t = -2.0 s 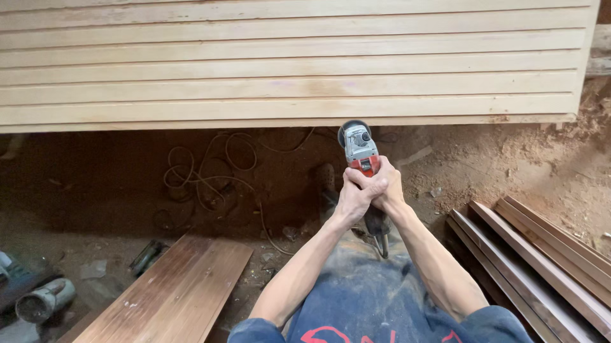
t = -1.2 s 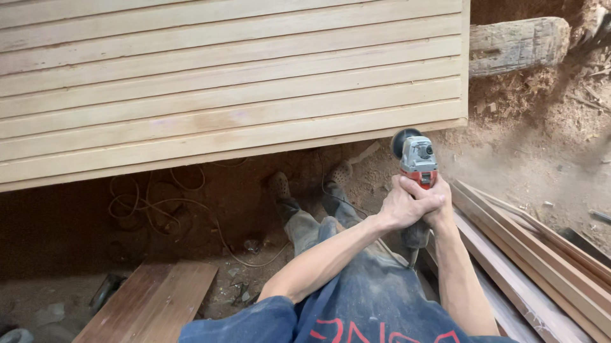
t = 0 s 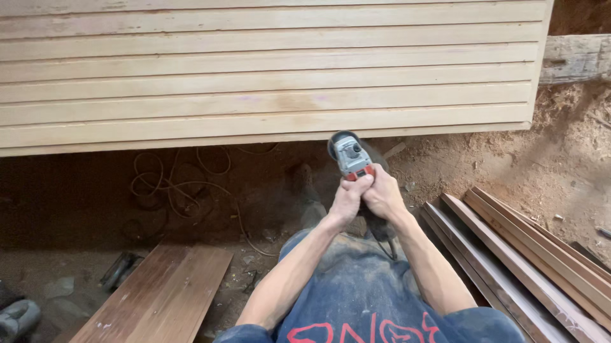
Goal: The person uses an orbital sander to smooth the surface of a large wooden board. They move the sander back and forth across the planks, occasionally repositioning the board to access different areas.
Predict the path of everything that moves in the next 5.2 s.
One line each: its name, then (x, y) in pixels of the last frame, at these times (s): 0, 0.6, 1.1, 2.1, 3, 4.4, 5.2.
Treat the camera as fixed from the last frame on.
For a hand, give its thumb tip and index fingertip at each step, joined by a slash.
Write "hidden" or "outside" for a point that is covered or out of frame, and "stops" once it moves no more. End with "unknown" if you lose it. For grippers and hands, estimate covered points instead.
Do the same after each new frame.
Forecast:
grey and red power sander: (357, 171) (499, 191) (516, 203) (460, 193) (247, 165) (332, 176) (480, 188)
left hand: (368, 178)/(374, 176) (520, 201)/(511, 202) (538, 212)/(526, 204) (481, 199)/(472, 192) (255, 171)/(268, 170) (341, 183)/(347, 179) (501, 196)/(491, 194)
right hand: (348, 183)/(365, 170) (486, 199)/(489, 193) (506, 209)/(509, 204) (453, 200)/(458, 191) (242, 176)/(258, 159) (327, 186)/(341, 175) (470, 194)/(470, 188)

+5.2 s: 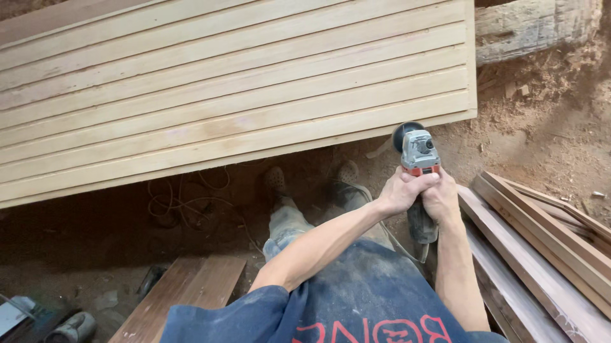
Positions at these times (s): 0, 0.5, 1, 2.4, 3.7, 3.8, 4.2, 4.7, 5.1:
grey and red power sander: (420, 168) (243, 182) (117, 201) (181, 192) (258, 179) (234, 183) (153, 206) (93, 227) (114, 229)
left hand: (435, 176)/(434, 173) (247, 190)/(260, 184) (122, 205)/(141, 199) (184, 199)/(197, 192) (258, 186)/(267, 180) (233, 190)/(245, 185) (160, 209)/(174, 207) (101, 231)/(119, 226) (114, 237)/(130, 231)
right hand: (409, 176)/(416, 167) (231, 198)/(255, 180) (104, 215)/(127, 193) (175, 204)/(192, 190) (257, 188)/(265, 177) (235, 193)/(246, 182) (148, 218)/(162, 202) (83, 239)/(102, 221) (108, 240)/(126, 226)

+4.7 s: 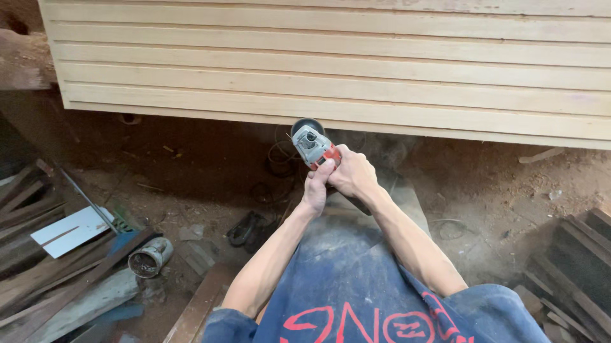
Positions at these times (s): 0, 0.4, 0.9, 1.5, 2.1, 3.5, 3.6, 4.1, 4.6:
grey and red power sander: (322, 156) (347, 168) (420, 183) (391, 173) (301, 188) (327, 195) (329, 191) (255, 179) (335, 176)
left hand: (328, 163)/(339, 164) (353, 178)/(360, 176) (431, 194)/(434, 193) (404, 182)/(406, 180) (309, 198)/(320, 196) (328, 206)/(337, 203) (331, 203)/(338, 204) (261, 187)/(274, 185) (340, 187)/(347, 185)
right hand: (323, 167)/(334, 154) (344, 178)/(356, 168) (413, 193)/(422, 189) (389, 183)/(397, 175) (298, 201)/(312, 187) (315, 200)/(328, 194) (319, 198)/(330, 192) (252, 188)/(268, 177) (328, 186)/(340, 180)

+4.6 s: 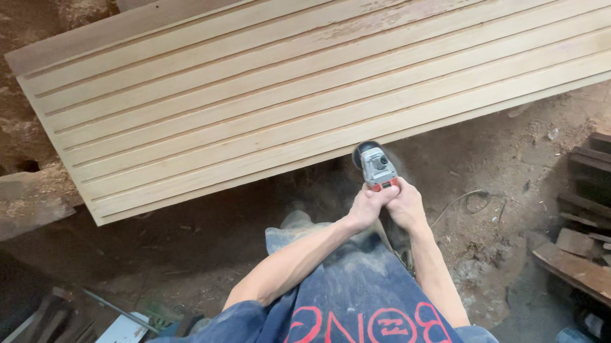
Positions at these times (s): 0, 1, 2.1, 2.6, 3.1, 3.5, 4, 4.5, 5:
grey and red power sander: (381, 181) (268, 208) (280, 208) (349, 184) (238, 217) (205, 236) (210, 237) (253, 216) (203, 245)
left hand: (393, 189)/(395, 185) (276, 216)/(281, 205) (283, 217)/(290, 208) (357, 193)/(361, 190) (244, 222)/(254, 213) (213, 239)/(230, 232) (220, 241)/(235, 236) (256, 227)/(265, 220) (209, 248)/(223, 241)
right hand: (378, 193)/(384, 183) (266, 223)/(281, 203) (278, 220)/(290, 206) (342, 193)/(348, 186) (237, 229)/(249, 212) (196, 252)/(211, 232) (202, 253)/(217, 233) (256, 227)/(266, 211) (196, 260)/(210, 239)

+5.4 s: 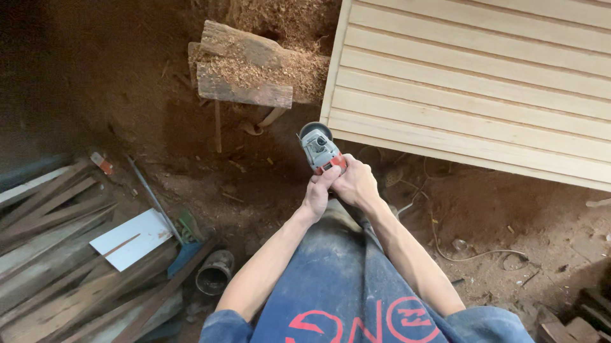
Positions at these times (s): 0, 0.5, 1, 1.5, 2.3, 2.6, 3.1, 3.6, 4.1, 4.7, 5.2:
grey and red power sander: (328, 163) (327, 164) (373, 165) (467, 195) (523, 217) (458, 196) (519, 218) (610, 236) outside (562, 210) outside
left hand: (334, 170)/(344, 171) (333, 173)/(342, 174) (380, 174)/(386, 177) (477, 207)/(476, 205) (537, 229)/(530, 224) (460, 205)/(460, 200) (527, 230)/(523, 229) outside outside (562, 217)/(555, 217) outside
right hand: (324, 171)/(337, 161) (326, 176)/(338, 164) (369, 172)/(381, 164) (459, 204)/(463, 199) (521, 225)/(523, 220) (463, 207)/(466, 198) (523, 227)/(523, 219) (601, 246)/(601, 239) outside (575, 223)/(571, 214) outside

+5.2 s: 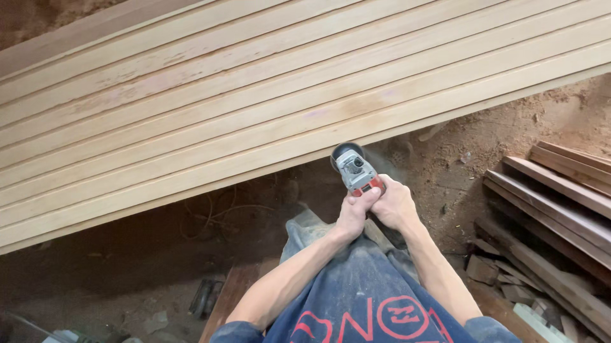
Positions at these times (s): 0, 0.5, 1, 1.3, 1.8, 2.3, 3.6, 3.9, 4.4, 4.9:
grey and red power sander: (364, 184) (486, 167) (565, 150) (581, 136) (603, 111) (582, 93) (499, 176) (507, 141) (499, 171) (501, 165)
left hand: (373, 192)/(376, 185) (504, 174)/(500, 169) (594, 157)/(580, 153) outside/(597, 136) (499, 92)/(492, 110) (469, 101)/(459, 105) (406, 148)/(363, 157) stops
right hand: (365, 196)/(372, 183) (486, 179)/(487, 166) (566, 161)/(563, 150) (579, 149)/(575, 138) (596, 115)/(588, 113) (575, 105)/(571, 93) (508, 193)/(492, 161) (512, 164)/(497, 135) (509, 189)/(494, 162) (509, 188)/(495, 158)

